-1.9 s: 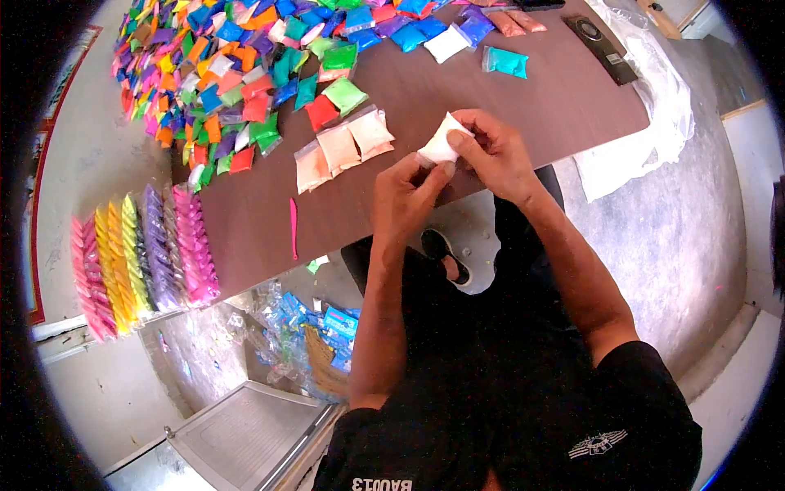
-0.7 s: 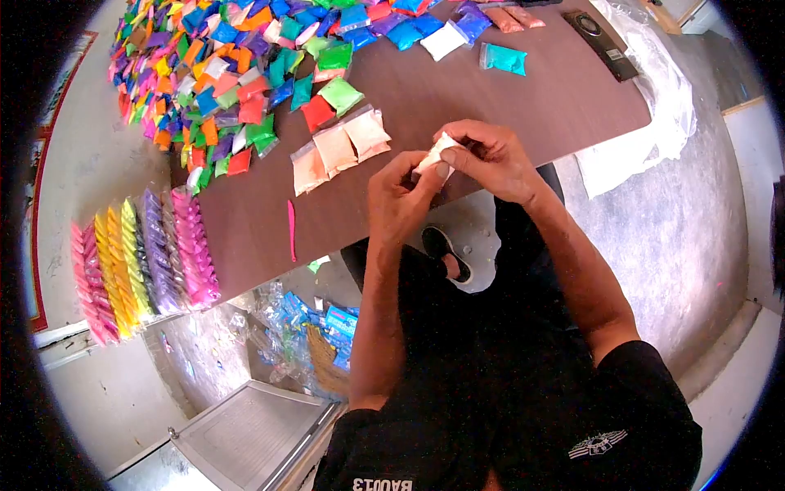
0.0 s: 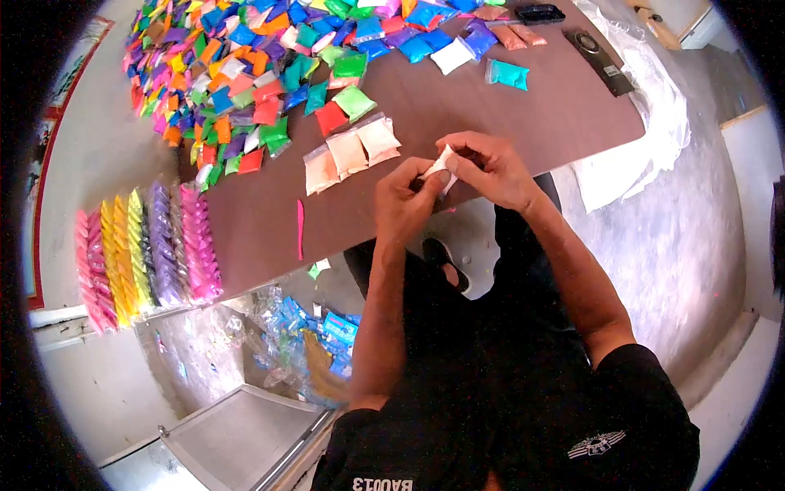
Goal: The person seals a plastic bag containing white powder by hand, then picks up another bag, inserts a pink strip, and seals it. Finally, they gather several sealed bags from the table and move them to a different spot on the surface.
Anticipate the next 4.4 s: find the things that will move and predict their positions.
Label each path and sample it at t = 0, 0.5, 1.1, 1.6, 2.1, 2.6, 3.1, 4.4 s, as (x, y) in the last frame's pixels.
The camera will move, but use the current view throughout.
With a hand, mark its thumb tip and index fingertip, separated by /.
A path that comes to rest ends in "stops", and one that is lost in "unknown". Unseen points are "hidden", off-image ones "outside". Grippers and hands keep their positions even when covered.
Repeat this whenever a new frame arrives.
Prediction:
small peach-colored plastic bag: (442, 167) (479, 140) (476, 152) (480, 152) (485, 152) (489, 150) stops
thin pink plastic tool: (300, 228) (300, 228) (294, 241) (298, 249) (437, 190) (451, 151) (469, 138) (477, 138)
left hand: (446, 174)/(443, 171) (369, 213)/(353, 203) (290, 241)/(287, 239) (298, 245)/(292, 245) (443, 186)/(436, 183) (458, 145)/(454, 142) (474, 129)/(470, 129) (481, 133)/(480, 132)
right hand: (452, 158)/(445, 153) (487, 152)/(485, 136) (486, 174)/(485, 149) (484, 172)/(486, 147) (487, 174)/(491, 154) (490, 167)/(493, 155) (495, 166)/(494, 153) (496, 164)/(500, 156)

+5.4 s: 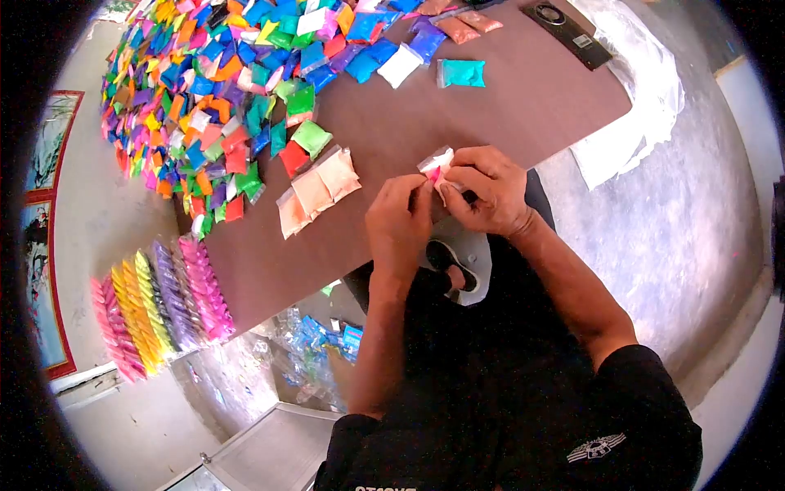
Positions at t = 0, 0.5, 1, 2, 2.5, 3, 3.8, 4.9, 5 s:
small peach-colored plastic bag: (439, 169) (443, 176) (440, 178) (434, 179) (430, 178) (428, 179) (425, 183) (313, 248) (313, 248)
thin pink plastic tool: (424, 185) (427, 198) (415, 203) (405, 205) (418, 209) (382, 220) (248, 275) stops
left hand: (424, 182)/(418, 180) (427, 194)/(421, 192) (422, 200)/(416, 199) (406, 205)/(401, 205) (416, 208)/(412, 209) (385, 219)/(380, 219) (242, 267)/(242, 270) (241, 274)/(242, 275) (241, 274)/(240, 275)
right hand: (452, 183)/(453, 175) (456, 189)/(454, 173) (452, 190)/(451, 175) (445, 182)/(444, 172) (440, 183)/(447, 172) (445, 178)/(448, 169) (425, 208)/(421, 181) (320, 263)/(299, 250) (322, 264)/(300, 252)

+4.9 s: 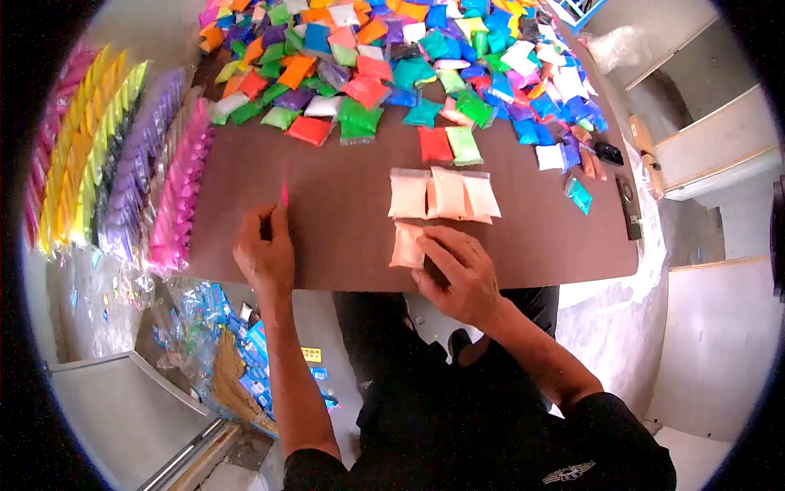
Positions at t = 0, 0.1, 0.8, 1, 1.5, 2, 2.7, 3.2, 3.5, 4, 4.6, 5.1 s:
thin pink plastic tool: (283, 206) (283, 208) (284, 211) (284, 214) (287, 216) (283, 219) (282, 216) (282, 218) (283, 213) (291, 215) (292, 224) (292, 224)
small pinkish-white plastic bag: (415, 32) (415, 32) (415, 32) (415, 32) (416, 33) (480, 7) (539, 225) (539, 236) (541, 240) (536, 240) (529, 247) (540, 260)
left hand: (276, 209)/(272, 211) (277, 209)/(272, 210) (276, 206)/(273, 211) (277, 211)/(272, 213) (282, 208)/(278, 208) (280, 210)/(276, 211) (287, 208)/(281, 214) (293, 202)/(281, 209) (287, 208)/(279, 213) (297, 212)/(290, 215) (528, 275)/(517, 259) (539, 254)/(534, 248)
right hand: (424, 268)/(423, 243) (429, 271)/(428, 246) (453, 83)/(453, 76) (431, 46)/(428, 37) (418, 37)/(419, 21) (482, 14)/(488, 11) (551, 218)/(534, 212) (551, 227)/(532, 222) (555, 226)/(534, 222) (553, 226)/(530, 223) (550, 236)/(537, 234) (552, 251)/(546, 252)

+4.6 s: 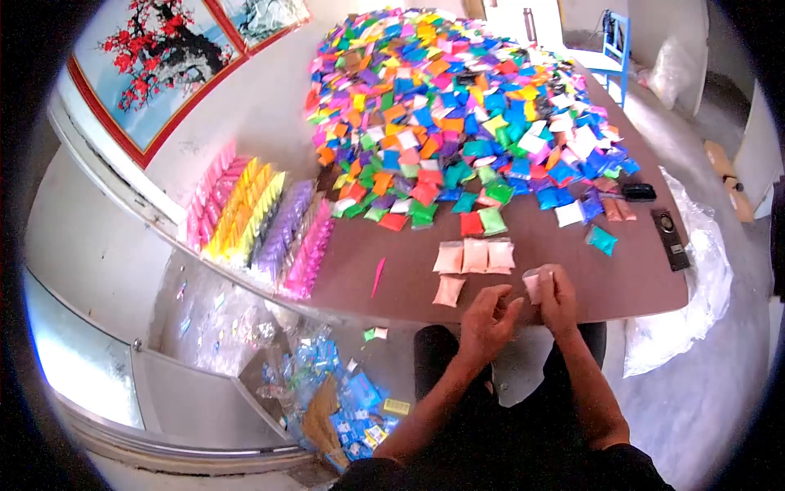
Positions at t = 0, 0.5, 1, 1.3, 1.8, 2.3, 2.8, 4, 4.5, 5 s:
small pinkish-white plastic bag: (535, 286) (547, 295) (548, 305) (547, 305) (549, 299) (546, 291) (545, 285) (549, 282) (552, 287) (549, 295)
left hand: (517, 301)/(508, 289) (538, 289)/(539, 287) (543, 291)/(541, 294) (540, 293)/(538, 298) (544, 295)/(542, 302) (543, 298)/(541, 298) (542, 296)/(541, 297) (543, 299)/(543, 293) (546, 299)/(547, 295) (540, 295)/(541, 295)
right hand: (547, 273)/(540, 274) (552, 286)/(549, 288) (552, 289)/(551, 289) (552, 290)/(552, 289) (553, 286)/(552, 287) (554, 286)/(552, 285) (553, 284)/(551, 283) (552, 286)/(549, 284) (553, 288)/(551, 288) (551, 290)/(551, 292)

